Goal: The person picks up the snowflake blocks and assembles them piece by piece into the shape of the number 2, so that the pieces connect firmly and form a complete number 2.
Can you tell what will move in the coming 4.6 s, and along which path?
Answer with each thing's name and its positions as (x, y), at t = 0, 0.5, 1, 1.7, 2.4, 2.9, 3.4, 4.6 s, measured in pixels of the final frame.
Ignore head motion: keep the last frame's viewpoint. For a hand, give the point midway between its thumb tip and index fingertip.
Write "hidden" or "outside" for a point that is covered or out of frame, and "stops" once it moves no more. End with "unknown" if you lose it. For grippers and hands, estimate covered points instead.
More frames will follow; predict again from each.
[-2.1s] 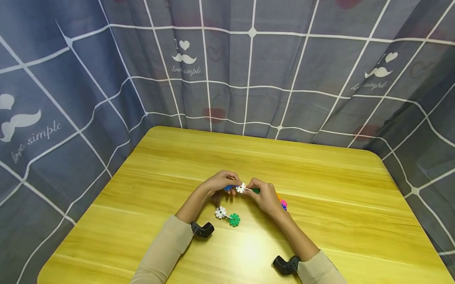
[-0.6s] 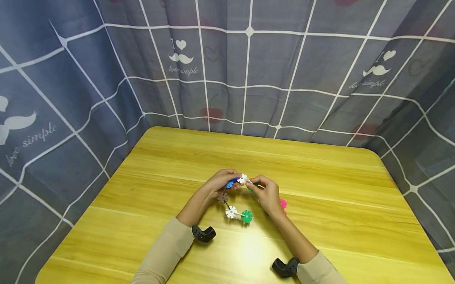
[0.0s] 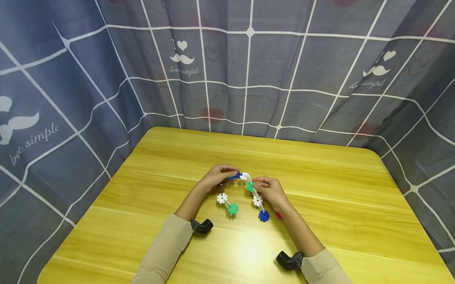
multicolored snowflake block chain: (245, 177) (239, 182) (241, 185) (241, 183) (246, 184) (245, 182) (244, 185) (258, 182)
left hand: (236, 172) (239, 181) (241, 183) (240, 183) (244, 183) (242, 181) (242, 184) (233, 175)
right hand: (252, 185) (246, 187) (241, 187) (250, 189) (251, 190) (249, 190) (248, 191) (254, 198)

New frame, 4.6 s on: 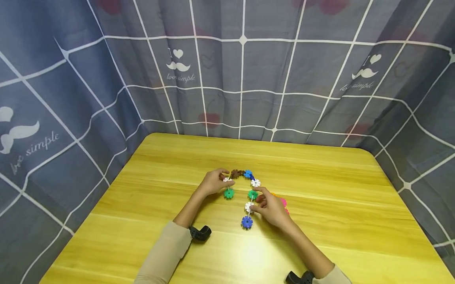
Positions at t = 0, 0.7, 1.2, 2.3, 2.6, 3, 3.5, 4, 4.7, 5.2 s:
multicolored snowflake block chain: (255, 183) (257, 183) (258, 173) (258, 172) (256, 172) (255, 171) (263, 176) (266, 179) stops
yellow-green snowflake block: hidden (272, 206) (278, 197) (251, 202) (250, 203) (250, 202) (250, 201) (249, 204) stops
orange snowflake block: hidden hidden (278, 189) (283, 162) stops
left hand: (230, 177) (238, 218) (241, 205) (240, 201) (241, 202) (240, 201) (241, 203) (241, 205) (241, 203) (248, 207)
right hand: (251, 199) (272, 200) (274, 201) (251, 205) (252, 206) (252, 205) (252, 203) (251, 206) unknown

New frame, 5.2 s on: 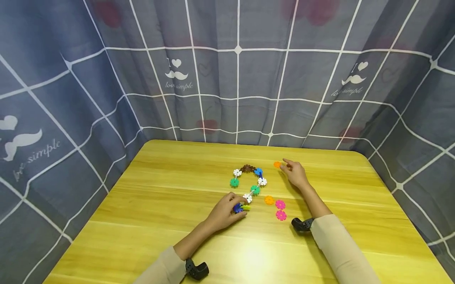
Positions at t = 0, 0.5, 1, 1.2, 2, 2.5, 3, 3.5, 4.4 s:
multicolored snowflake block chain: (262, 181) (261, 181) (256, 177) (254, 176) (256, 177) stops
orange snowflake block: (278, 165) (280, 168) (267, 180) (256, 196) (249, 201) (249, 203) (248, 203) (251, 201) (255, 199)
left hand: (245, 209) (241, 205) (240, 203) (240, 202) (241, 203) (242, 205) (242, 205) (249, 204) (253, 203)
right hand: (282, 164) (280, 169) (269, 181) (258, 195) (249, 200) (248, 202) (266, 198) (271, 201) (263, 199)

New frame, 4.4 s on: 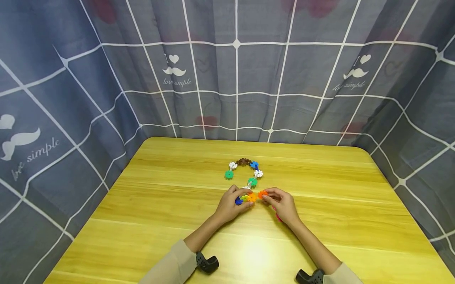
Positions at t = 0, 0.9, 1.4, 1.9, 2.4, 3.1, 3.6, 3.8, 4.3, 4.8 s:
orange snowflake block: (262, 194) (260, 198) (260, 201) (261, 204) (255, 204) (255, 202) (255, 204) (254, 204) (251, 204) hidden
pink snowflake block: (280, 203) (280, 203) (280, 203) (280, 203) (280, 203) (263, 203) (261, 206) (260, 206) (257, 206) (256, 205)
left hand: (252, 200) (252, 202) (252, 205) (253, 206) (256, 205) (253, 203) (253, 206) (254, 206) (251, 206) (257, 208)
right hand: (262, 197) (259, 202) (258, 204) (265, 201) (277, 206) (263, 201) (260, 204) (259, 204) (268, 200) (274, 213)

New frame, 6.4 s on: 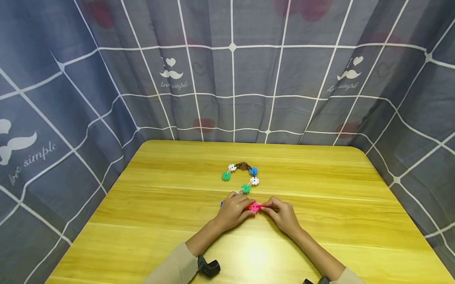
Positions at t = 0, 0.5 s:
left hand: (254, 210) (235, 204)

